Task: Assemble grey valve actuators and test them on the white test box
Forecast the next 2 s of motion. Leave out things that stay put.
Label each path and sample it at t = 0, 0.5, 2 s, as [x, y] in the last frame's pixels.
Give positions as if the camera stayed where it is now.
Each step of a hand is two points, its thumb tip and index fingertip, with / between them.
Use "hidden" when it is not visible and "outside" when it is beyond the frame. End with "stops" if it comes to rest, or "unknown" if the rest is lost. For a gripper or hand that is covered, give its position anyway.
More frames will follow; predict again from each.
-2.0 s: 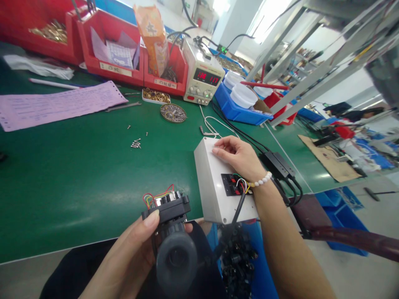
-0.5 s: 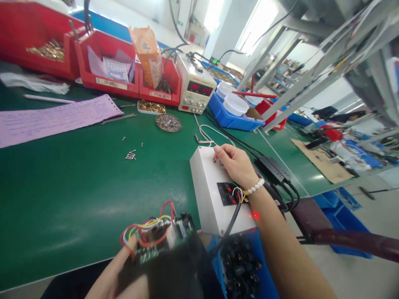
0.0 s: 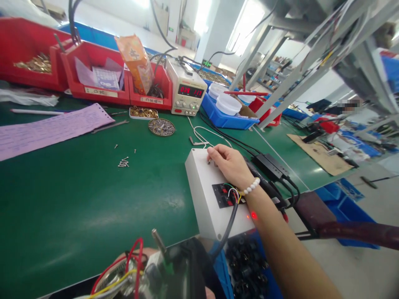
right hand: [206, 147]/[208, 161] [204, 154]/[205, 156] [245, 236]/[240, 233]

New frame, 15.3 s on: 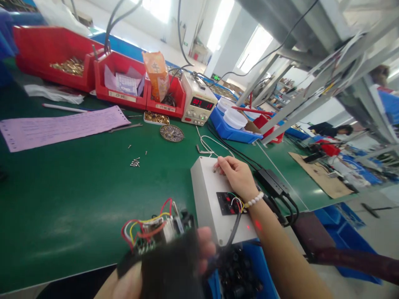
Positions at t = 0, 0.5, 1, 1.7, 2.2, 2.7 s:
grey valve actuator with exposed wiring: [163, 253] [160, 244] [161, 245] [157, 244] [158, 246] [159, 249]
left hand: [158, 235]/[179, 234] [146, 218]/[173, 220] [151, 221]/[174, 219] [181, 258]/[156, 218] unknown
right hand: [214, 156]/[213, 168] [218, 154]/[214, 165] [216, 158]/[213, 166] [212, 163]/[213, 166] stops

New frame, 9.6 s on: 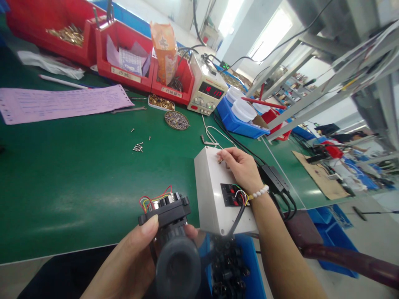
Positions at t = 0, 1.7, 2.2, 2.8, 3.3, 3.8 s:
grey valve actuator with exposed wiring: [171, 234] [138, 197] stops
black test box cable: [238, 218] [217, 219] [211, 205] [217, 223] [219, 230] [217, 228]
left hand: [154, 216]/[182, 220] [195, 253]/[193, 240] [196, 255]/[187, 236] [196, 278]/[195, 267] outside/[211, 296] [187, 285]/[199, 268]

